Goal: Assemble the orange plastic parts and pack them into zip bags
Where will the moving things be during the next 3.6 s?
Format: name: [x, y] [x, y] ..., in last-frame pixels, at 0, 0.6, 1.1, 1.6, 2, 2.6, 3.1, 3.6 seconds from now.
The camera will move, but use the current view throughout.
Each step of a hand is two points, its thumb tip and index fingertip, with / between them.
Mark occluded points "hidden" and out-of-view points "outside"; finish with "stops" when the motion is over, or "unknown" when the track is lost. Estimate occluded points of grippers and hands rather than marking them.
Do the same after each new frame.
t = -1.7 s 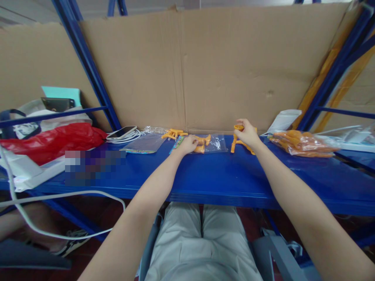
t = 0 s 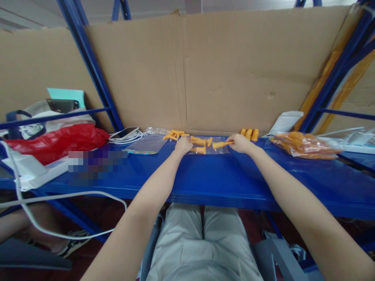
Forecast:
orange plastic part with flared end: [223, 144] [218, 144] [215, 146] [212, 148] [214, 148] [207, 147] stops
right hand: [231, 144]/[224, 145] [223, 145]/[218, 143] [222, 150]/[214, 143] [220, 149]/[214, 141] [226, 147]/[227, 151] [220, 149]/[214, 149] stops

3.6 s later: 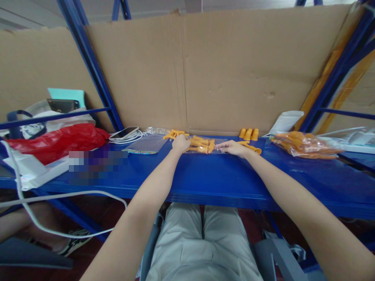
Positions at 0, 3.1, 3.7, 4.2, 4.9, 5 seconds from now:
orange plastic part with flared end: [251, 147] [249, 147] [239, 148] [232, 141] [220, 143] [219, 143]
right hand: [218, 150]/[212, 148] [248, 144]/[243, 143] [242, 148]/[240, 147] [234, 143]/[234, 143] [224, 145]/[224, 145] [222, 145]/[222, 145]

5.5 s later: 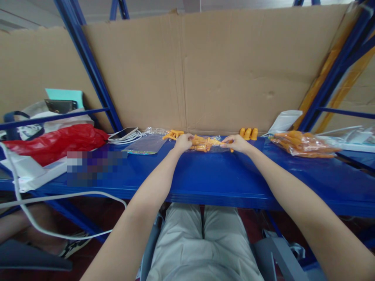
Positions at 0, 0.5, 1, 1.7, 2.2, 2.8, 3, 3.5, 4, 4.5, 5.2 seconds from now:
left hand: [189, 141]/[194, 138] [189, 140]/[195, 138] [190, 140]/[195, 138] [190, 141]/[196, 138] [190, 141]/[197, 139] [191, 142]/[198, 138] [188, 142]/[191, 138] [188, 143]/[191, 140] [195, 139]/[194, 139] [197, 143]/[193, 143] [195, 141]/[194, 143]

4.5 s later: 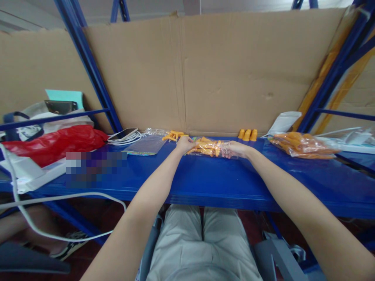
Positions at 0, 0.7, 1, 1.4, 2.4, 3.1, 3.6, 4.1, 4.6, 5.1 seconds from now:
clear plastic bag with colorful header: [210, 148] [210, 148] [210, 148] [211, 147] [211, 158] [211, 157] [213, 160] stops
right hand: [215, 148]/[220, 151] [215, 149]/[221, 152] [216, 148]/[222, 153] [226, 136]/[229, 145] [228, 135]/[231, 143] [225, 141]/[225, 141] [222, 142]/[224, 142] [220, 145]/[222, 144] [223, 147]/[221, 144] [224, 147]/[224, 144]

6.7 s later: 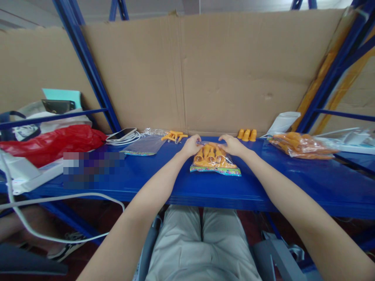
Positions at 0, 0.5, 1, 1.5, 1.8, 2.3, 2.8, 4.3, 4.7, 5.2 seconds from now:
left hand: [201, 146]/[203, 144] [201, 149]/[210, 148] [211, 146]/[214, 145] [205, 143]/[207, 146] [204, 143]/[205, 147] [203, 140]/[203, 147] [199, 143]/[198, 148] [204, 144]/[208, 143] [206, 144]/[209, 142] [207, 146]/[211, 146]
right hand: [219, 145]/[216, 142] [221, 149]/[209, 151] [220, 150]/[209, 150] [220, 146]/[209, 145] [224, 145]/[217, 145] [226, 147]/[218, 149] [228, 146]/[223, 150] [223, 145]/[215, 148] [221, 146]/[211, 144] [223, 143]/[214, 146]

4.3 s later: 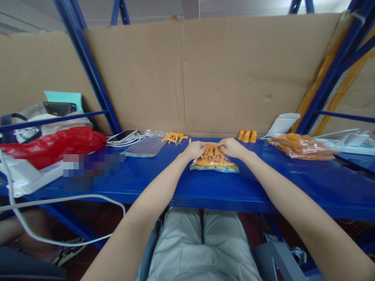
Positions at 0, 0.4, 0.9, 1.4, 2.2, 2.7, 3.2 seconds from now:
clear plastic bag with colorful header: [213, 158] [213, 159] [213, 158] [209, 159] [206, 162] [208, 164] [210, 165]
left hand: [205, 146]/[209, 145] [206, 145]/[209, 143] [207, 147]/[211, 147] [206, 146]/[206, 149] [211, 151]/[204, 150] [216, 152]/[208, 153] [213, 140]/[209, 152]
right hand: [223, 147]/[215, 149] [221, 147]/[211, 145] [223, 145]/[215, 148] [223, 151]/[218, 148] [225, 146]/[224, 144] [212, 146]/[216, 152] [211, 147]/[209, 151]

